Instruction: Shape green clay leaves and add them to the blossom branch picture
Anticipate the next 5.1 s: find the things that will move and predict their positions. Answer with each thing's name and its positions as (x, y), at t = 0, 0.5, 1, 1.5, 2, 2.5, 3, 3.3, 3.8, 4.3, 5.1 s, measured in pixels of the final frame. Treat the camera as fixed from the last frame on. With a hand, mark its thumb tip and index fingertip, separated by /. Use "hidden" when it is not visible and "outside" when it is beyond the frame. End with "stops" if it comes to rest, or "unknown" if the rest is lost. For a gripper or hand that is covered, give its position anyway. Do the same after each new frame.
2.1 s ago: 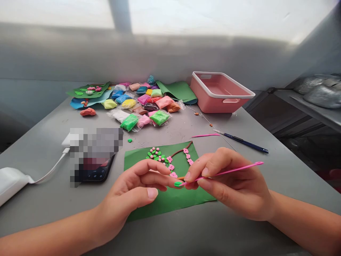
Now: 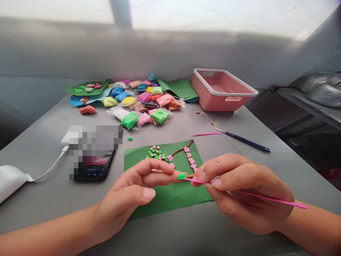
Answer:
pink plastic sculpting tool: (245, 193) (251, 199) (247, 203) (248, 204) (239, 207) (235, 216) (237, 216) (237, 216) (236, 219) (241, 214) (200, 169)
green clay leaf: (182, 176) (182, 174) (184, 173) (185, 173) (179, 178) (180, 182) (180, 183) (180, 184) (177, 184) (179, 179) hidden
left hand: (157, 194)/(172, 172) (153, 194)/(171, 170) (153, 199)/(174, 172) (154, 200)/(174, 173) (159, 187)/(166, 170) (158, 190)/(169, 172) (159, 191)/(169, 172) (164, 186)/(169, 173) (171, 180)/(171, 175) (164, 173)/(165, 172) (153, 169)/(168, 156)
right hand: (211, 183)/(215, 197) (214, 186)/(215, 197) (213, 187)/(211, 203) (211, 187)/(209, 202) (210, 196)/(206, 213) (211, 202)/(204, 210) (213, 203)/(206, 212) (210, 203)/(204, 212) (211, 203)/(205, 214) (216, 197)/(209, 212) (186, 166)/(189, 174)

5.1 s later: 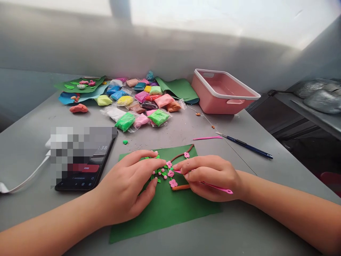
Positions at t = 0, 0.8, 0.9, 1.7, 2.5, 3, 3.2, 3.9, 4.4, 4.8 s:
pink plastic sculpting tool: (204, 183) (201, 182) (200, 182) (205, 178) (202, 177) stops
left hand: (150, 180)/(167, 166) (152, 181)/(175, 167) (151, 182)/(175, 168) (153, 179)/(171, 172) (154, 180)/(171, 174) (154, 180)/(170, 174) (154, 180)/(171, 174) (156, 181)/(174, 175) stops
right hand: (188, 178)/(191, 187) (184, 180)/(190, 187) (183, 179)/(190, 186) (194, 173)/(193, 184) (190, 172)/(189, 183) stops

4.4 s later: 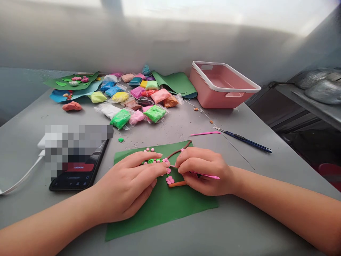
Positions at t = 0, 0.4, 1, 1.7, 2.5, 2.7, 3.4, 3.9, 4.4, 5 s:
pink plastic sculpting tool: (196, 173) (195, 173) (196, 173) (196, 174) (197, 175) (203, 171) (222, 157) (224, 202) (211, 224) (231, 173)
small green clay lump: (121, 140) (121, 140) (121, 140) (121, 140) hidden hidden hidden (151, 157) (158, 198) (145, 155)
left hand: (150, 179)/(168, 173) (150, 179)/(168, 172) (150, 180)/(168, 172) (151, 181)/(168, 173) (136, 154)/(146, 143) (122, 136)/(128, 129) (117, 140)/(119, 142) (151, 173)/(146, 157) (163, 203)/(156, 186) (137, 157)/(144, 157)
right hand: (184, 169)/(183, 180) (185, 170)/(185, 180) (185, 169)/(185, 180) (186, 170)/(185, 180) (186, 171)/(186, 182) (190, 167)/(189, 178) (200, 154)/(197, 163) (192, 172)/(155, 181) (169, 212)/(158, 204) (201, 154)/(189, 160)

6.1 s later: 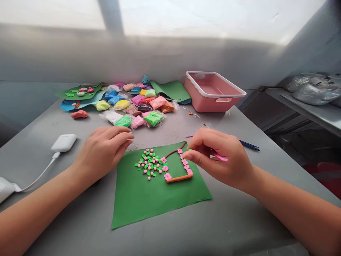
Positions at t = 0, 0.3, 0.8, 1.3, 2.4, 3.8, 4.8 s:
pink plastic sculpting tool: (212, 155) (215, 157) (218, 163) (208, 164) (208, 168) (206, 180) (212, 168)
green clay leaf: (190, 150) (190, 152) (190, 157) (181, 160) (181, 163) (178, 189) (163, 180)
left hand: (128, 141)/(132, 138) (141, 162)/(148, 155) (151, 165)/(156, 163) (154, 170)/(153, 169) (135, 145)/(138, 144) (145, 231)/(165, 178) (132, 182)/(160, 161)
right hand: (184, 150)/(191, 157) (185, 152)/(190, 159) (189, 155)/(185, 163) (181, 159)/(179, 165) (179, 163)/(179, 169) (170, 195)/(171, 186) (202, 170)/(175, 176)

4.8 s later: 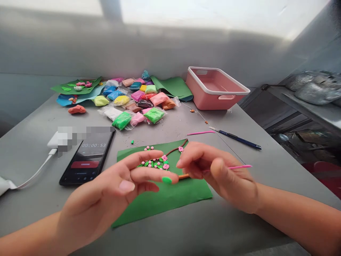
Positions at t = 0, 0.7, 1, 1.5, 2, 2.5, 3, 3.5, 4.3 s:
pink plastic sculpting tool: (223, 169) (208, 159) (208, 161) (207, 161) (206, 163) (203, 152) (203, 153) (207, 154) (202, 156)
green clay leaf: (167, 180) (169, 164) (169, 165) (170, 166) (169, 165) (167, 163) (169, 168) (171, 173) (173, 175)
left hand: (133, 182)/(163, 159) (124, 167)/(159, 155) (124, 160)/(163, 155) (125, 156)/(161, 152) (126, 157)/(162, 152) (123, 149)/(163, 151) (125, 154)/(167, 156) (128, 159)/(168, 159) (132, 162)/(169, 163)
right hand: (212, 170)/(180, 175) (188, 163)/(190, 170) (190, 164)/(191, 173) (189, 166)/(190, 174) (188, 166)/(190, 175) (191, 157)/(197, 157) (190, 157)/(199, 159) (194, 158)/(205, 162) (188, 162)/(199, 165)

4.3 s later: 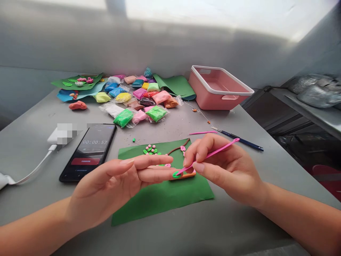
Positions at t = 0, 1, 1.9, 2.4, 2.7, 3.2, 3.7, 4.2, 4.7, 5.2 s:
pink plastic sculpting tool: (207, 156) (217, 155) (235, 193) (233, 194) (232, 195) (229, 199) (231, 203) (233, 202) (245, 188) (205, 154)
green clay leaf: (177, 175) (177, 175) (173, 170) (174, 168) (174, 168) (175, 168) (174, 172) (174, 174) (174, 170) (179, 160)
left hand: (135, 161)/(173, 162) (136, 160)/(173, 160) (129, 152)/(169, 156) (129, 150)/(171, 156) (127, 150)/(171, 159) (125, 152)/(171, 159) (126, 147)/(170, 157) (129, 149)/(172, 159) (130, 150)/(169, 156) (127, 167)/(176, 153)
right hand: (193, 162)/(204, 165) (199, 159)/(209, 166) (207, 180)/(204, 195) (205, 184)/(202, 197) (202, 184)/(200, 198) (202, 187)/(201, 202) (201, 192)/(203, 209) (209, 195)/(207, 210) (221, 178)/(212, 195) (185, 157)/(181, 151)

